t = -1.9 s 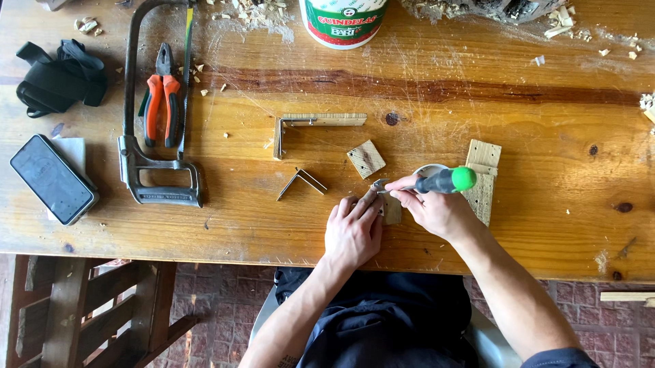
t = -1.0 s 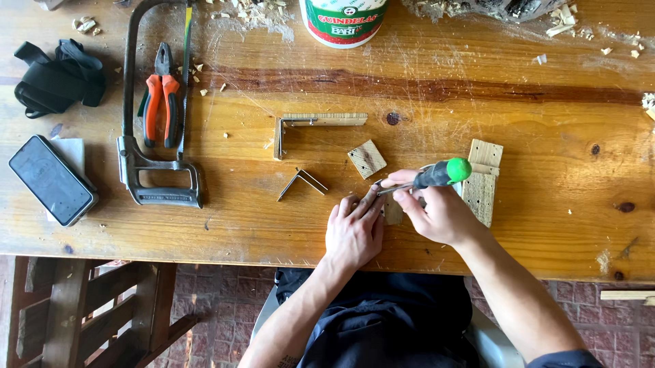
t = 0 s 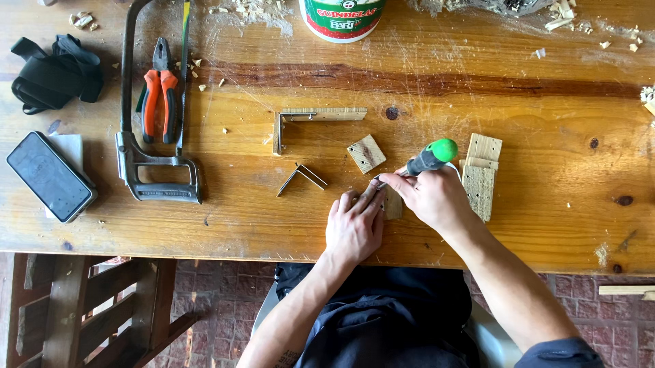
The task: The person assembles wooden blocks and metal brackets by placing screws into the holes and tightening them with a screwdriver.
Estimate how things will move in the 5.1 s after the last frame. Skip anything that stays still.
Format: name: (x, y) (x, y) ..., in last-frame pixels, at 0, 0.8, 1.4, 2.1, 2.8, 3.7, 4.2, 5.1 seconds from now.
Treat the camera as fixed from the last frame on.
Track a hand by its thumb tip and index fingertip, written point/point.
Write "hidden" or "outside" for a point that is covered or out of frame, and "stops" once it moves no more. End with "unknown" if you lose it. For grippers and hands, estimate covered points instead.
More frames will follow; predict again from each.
green and black screwdriver: (422, 163) (411, 168) (415, 167) (422, 155) (423, 154) (419, 164) (471, 180) (415, 224)
wooden block with metal bracket: (390, 203) (391, 203) (389, 203) (389, 201) (389, 201) (390, 202) (390, 201) (379, 191)
left hand: (379, 211)/(385, 191) (379, 211)/(384, 191) (375, 198)/(376, 183) (382, 191)/(378, 184) (383, 194)/(377, 186) (381, 194)/(378, 185) (383, 193)/(373, 185) (385, 219)/(363, 188)
right hand: (386, 177)/(400, 173) (388, 182)/(381, 176) (391, 181)/(386, 175) (426, 162)/(418, 122) (400, 159)/(432, 136) (396, 173)/(393, 156) (439, 186)/(450, 172) (427, 222)/(407, 225)

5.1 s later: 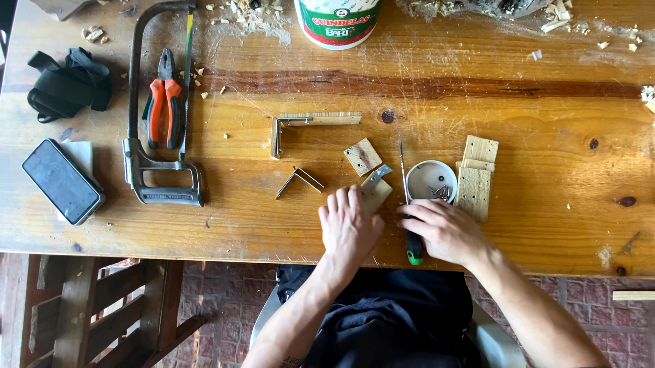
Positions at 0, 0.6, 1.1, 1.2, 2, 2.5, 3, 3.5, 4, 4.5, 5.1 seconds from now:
wooden block with metal bracket: (375, 192) (373, 206) (394, 195) (398, 191) (384, 168) (376, 167) stops
square wooden block with holes: (362, 156) (362, 156) (363, 155) (364, 155) (368, 189) (364, 185) stops
left hand: (381, 220)/(359, 190) (352, 218)/(359, 195) (361, 190)/(369, 160) (358, 182)/(365, 158) (371, 207)/(360, 187) (375, 206)/(370, 191) (379, 203)/(379, 203) (381, 202)/(381, 201) (381, 204)/(382, 193) (379, 204)/(380, 199) (378, 203)/(377, 199)
right hand: (422, 222)/(403, 226) (426, 182)/(414, 164) (399, 210)/(400, 194) (405, 205)/(407, 194) (393, 177)/(391, 161) (387, 175)/(382, 158) (427, 185)/(423, 171) (429, 202)/(420, 201) (413, 199)/(414, 201) (385, 199)/(393, 207) (399, 202)/(393, 206)

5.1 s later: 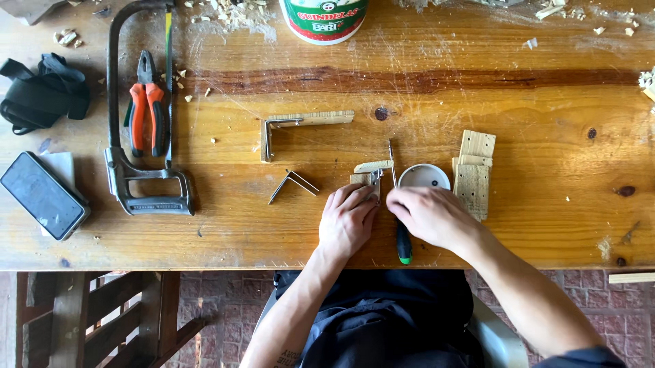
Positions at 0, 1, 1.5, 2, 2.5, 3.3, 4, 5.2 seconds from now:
green and black screwdriver: (401, 227) (467, 210) (449, 213) (464, 199) (455, 202) (438, 198) (450, 191) (403, 219)
right hand: (398, 203)/(393, 206) (465, 217)/(470, 195) (442, 216)/(440, 187) (446, 207)/(445, 199) (435, 207)/(438, 199) (402, 199)/(406, 195) (407, 196)/(417, 194) (397, 201)/(388, 200)

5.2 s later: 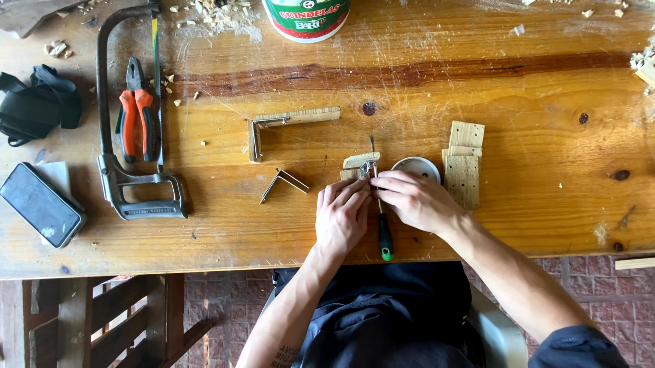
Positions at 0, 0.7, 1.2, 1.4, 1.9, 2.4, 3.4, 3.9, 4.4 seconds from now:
green and black screwdriver: (383, 219) (383, 219) (383, 219) (383, 219) (383, 219) (386, 214) (421, 166) (422, 157) (414, 152)
right hand: (388, 196)/(379, 196) (398, 189)/(403, 191) (374, 176)/(373, 183) (371, 176)/(371, 184) (378, 178)/(381, 179) (398, 240)/(388, 241) (433, 178)/(439, 150) (432, 164)/(444, 139) (403, 167)/(398, 155)

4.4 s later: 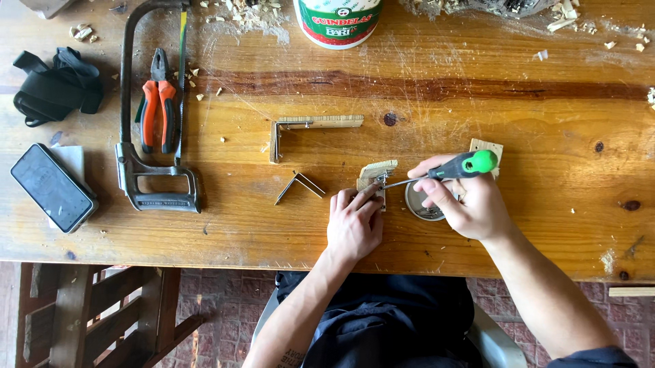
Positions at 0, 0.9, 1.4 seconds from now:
green and black screwdriver: (450, 170) (437, 166) (447, 171)
right hand: (428, 181)/(423, 169) (404, 177)/(408, 174) (403, 180)/(415, 178)

